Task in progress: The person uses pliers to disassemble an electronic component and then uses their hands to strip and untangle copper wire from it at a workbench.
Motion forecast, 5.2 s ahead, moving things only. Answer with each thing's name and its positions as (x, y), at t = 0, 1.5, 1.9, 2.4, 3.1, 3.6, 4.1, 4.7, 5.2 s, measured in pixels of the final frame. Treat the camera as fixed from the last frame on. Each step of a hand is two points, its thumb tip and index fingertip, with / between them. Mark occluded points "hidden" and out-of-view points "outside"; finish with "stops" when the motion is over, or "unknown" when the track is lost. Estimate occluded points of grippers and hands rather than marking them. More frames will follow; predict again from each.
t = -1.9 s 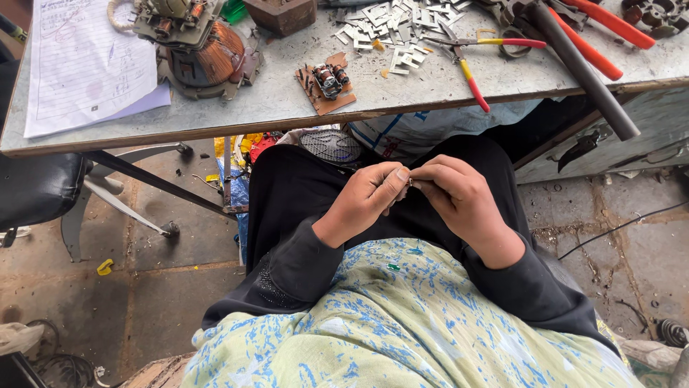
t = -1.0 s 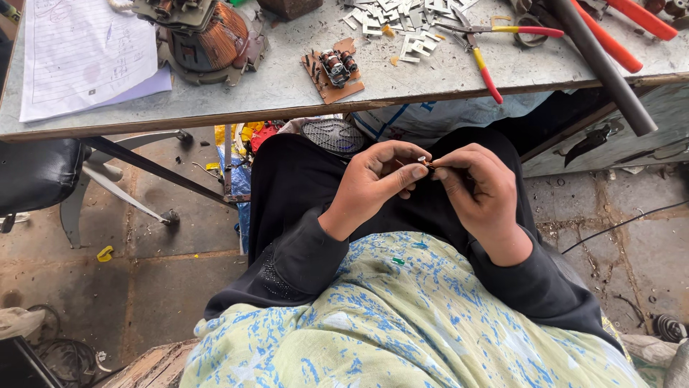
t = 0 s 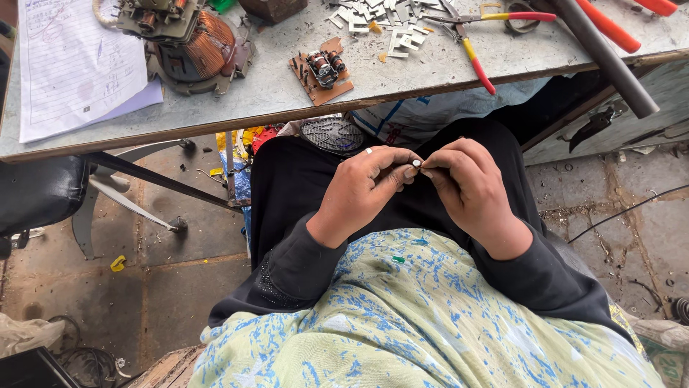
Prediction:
small ferrite coil core: (417, 164) (415, 162) (415, 168) (418, 173) (398, 165) (392, 158) (380, 153) (399, 159) (399, 163)
thin copper wire: hidden (421, 165) (420, 169) (425, 169) (413, 176) (403, 181) (394, 171) (402, 173) (404, 180)
left hand: (411, 172)/(416, 159) (409, 167)/(409, 157) (412, 176)/(412, 165) (413, 182)/(414, 171) (395, 170)/(395, 161) (389, 164)/(388, 154) (377, 158)/(376, 146) (394, 162)/(395, 152) (393, 166)/(396, 153)
right hand: (426, 170)/(430, 161) (434, 171)/(432, 163) (436, 176)/(429, 168) (441, 171)/(432, 166) (433, 193)/(427, 184) (429, 207)/(419, 197) (409, 207)/(400, 187) (418, 189)/(410, 178) (428, 203)/(413, 191)

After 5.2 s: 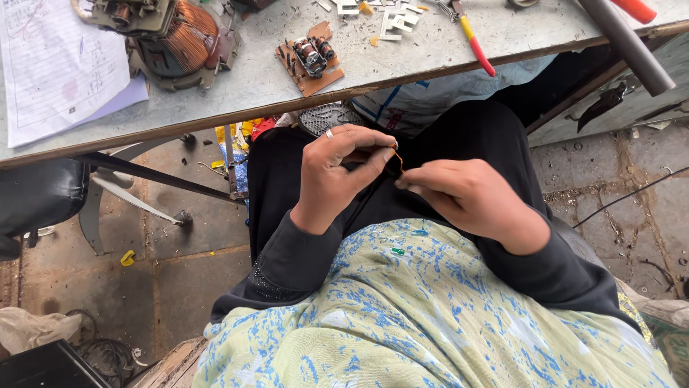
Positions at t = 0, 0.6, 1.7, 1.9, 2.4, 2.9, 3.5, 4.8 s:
small ferrite coil core: (394, 148) (402, 154) (407, 148) (411, 147) (409, 151) (408, 146) (400, 149) (395, 179)
thin copper wire: (401, 165) (428, 151) (419, 149) (429, 169) (450, 216) (493, 152) (463, 138) (433, 207)
left hand: (388, 151)/(391, 137) (395, 160)/(399, 149) (398, 152)/(402, 139) (403, 152)/(405, 140) (399, 155)/(404, 141) (400, 151)/(403, 138) (392, 153)/(396, 138) (386, 180)/(390, 169)
right hand: (427, 189)/(411, 177) (456, 157)/(444, 145) (429, 152)/(430, 144) (424, 158)/(413, 145) (418, 180)/(403, 164) (409, 167)/(406, 157) (409, 178)/(408, 168) (602, 160)/(607, 111)

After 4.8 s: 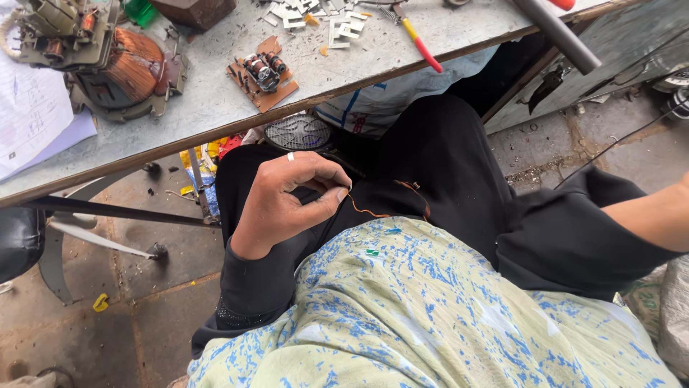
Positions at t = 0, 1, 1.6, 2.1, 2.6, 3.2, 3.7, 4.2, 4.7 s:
small ferrite coil core: (349, 190) (367, 161) (367, 165) (366, 161) (367, 163) (372, 166) (376, 167) (368, 159) (369, 165)
thin copper wire: (388, 213) (372, 173) (449, 173) (449, 169) (454, 180) (385, 157) (387, 152) (425, 148) (433, 151)
left hand: (341, 191)/(343, 181) (360, 165)/(361, 151) (358, 171)/(361, 158) (357, 166)/(359, 154) (357, 165)/(360, 155) (362, 175)/(367, 162) (366, 177)/(370, 164) (358, 166)/(361, 155) (361, 170)/(363, 157)
right hand: (528, 155)/(530, 109) (396, 195)/(379, 184) (375, 203)/(362, 184) (377, 185)/(370, 173) (380, 189)/(375, 185) (402, 155)/(397, 152) (403, 155)/(392, 151) (369, 193)/(367, 178) (377, 194)/(367, 186)

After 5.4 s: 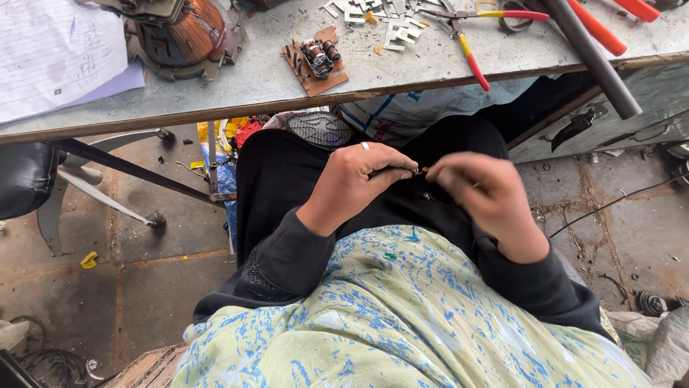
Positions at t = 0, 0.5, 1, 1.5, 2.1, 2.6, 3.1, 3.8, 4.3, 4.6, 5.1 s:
small ferrite coil core: (417, 170) (416, 167) (417, 166) (389, 156) hidden hidden hidden hidden (408, 172) (406, 166) (403, 157)
thin copper wire: (426, 170) (415, 180) (428, 163) (434, 156) (475, 179) (410, 149) (459, 171) (462, 147) (462, 175) (442, 168) (430, 177)
left hand: (405, 175)/(412, 164) (404, 169)/(411, 158) (409, 170)/(414, 156) (384, 154)/(395, 136) (415, 190)/(421, 184) (367, 121)/(378, 110) (404, 174)/(412, 172) (403, 166)/(411, 170) (415, 181)/(435, 167) (398, 148)/(417, 135) (411, 162)/(425, 153)
right hand: (441, 180)/(435, 174) (410, 190)/(405, 171) (443, 162)/(440, 158) (448, 158)/(443, 157) (513, 144)/(507, 126) (427, 173)/(442, 171) (589, 123)/(554, 149) (536, 127)/(515, 145) (562, 117)/(535, 139) (507, 130)/(491, 138) (414, 177)/(421, 142)

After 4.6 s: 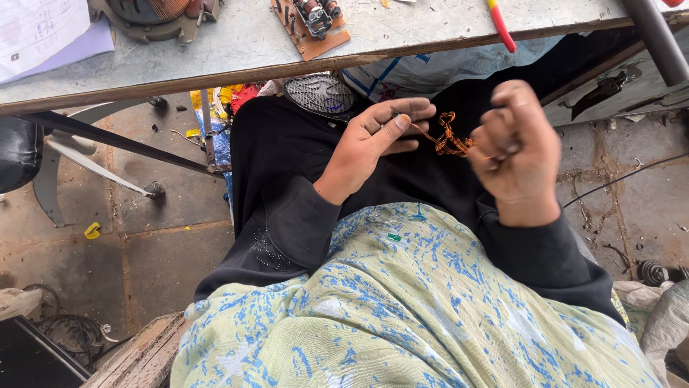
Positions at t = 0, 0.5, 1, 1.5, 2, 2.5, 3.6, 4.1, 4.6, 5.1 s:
small ferrite coil core: (411, 137) (407, 128) (418, 104) (422, 106) (404, 117) (444, 102) hidden (429, 109) (400, 153) (394, 168)
thin copper wire: (450, 138) (436, 149) (424, 158) (433, 160) (419, 166) (484, 120) hidden hidden (416, 155) (403, 172)
left hand: (403, 117)/(423, 103) (416, 132)/(432, 122) (417, 131)/(423, 92) (369, 381)/(396, 378) (347, 379)/(377, 362) (319, 245)/(330, 202) (227, 259)/(200, 243) (256, 204)/(236, 186) (353, 145)/(353, 147) (336, 173)/(328, 166)
right hand: (523, 94)/(504, 104) (419, 149)/(428, 110) (438, 132)/(427, 131) (442, 133)/(431, 130) (428, 141)/(416, 137) (488, 114)/(475, 101) (454, 135)/(463, 138) (442, 115)/(439, 111) (417, 159)/(416, 153) (412, 178)/(409, 169)

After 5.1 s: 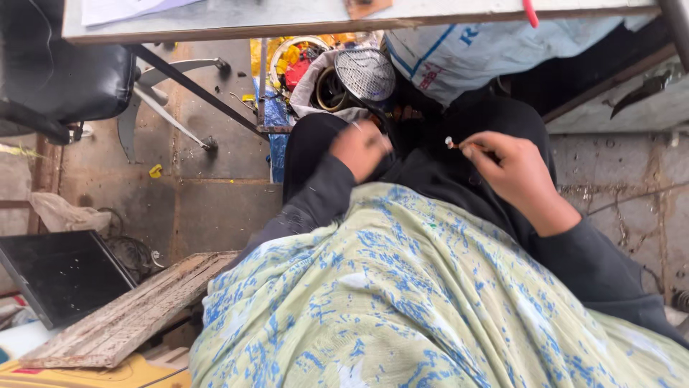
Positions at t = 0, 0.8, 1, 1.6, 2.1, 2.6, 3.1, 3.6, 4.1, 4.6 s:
small ferrite coil core: (449, 142) (505, 197) (526, 248) (489, 277) (493, 246) (491, 221) (529, 233) (520, 242) (532, 248) (522, 246)
thin copper wire: (459, 147) (555, 221) (559, 242) (553, 289) (551, 268) (530, 275) (596, 272) (586, 263) (614, 276) (520, 273)
left hand: (385, 149)/(377, 141) (478, 219)/(505, 204) (487, 251)/(521, 247) (468, 278)/(491, 267) (474, 243)/(484, 232) (482, 212)/(484, 208) (514, 247)/(516, 231) (505, 250)/(512, 242) (520, 272)/(526, 257) (514, 262)/(516, 250)
right hand: (467, 152)/(465, 143) (518, 205)/(517, 191) (528, 212)/(523, 201) (525, 261)/(527, 239) (537, 251)/(532, 241) (506, 258)/(498, 241) (557, 243)/(550, 231) (528, 244)/(533, 235) (541, 244)/(550, 235) (522, 245)/(540, 236)

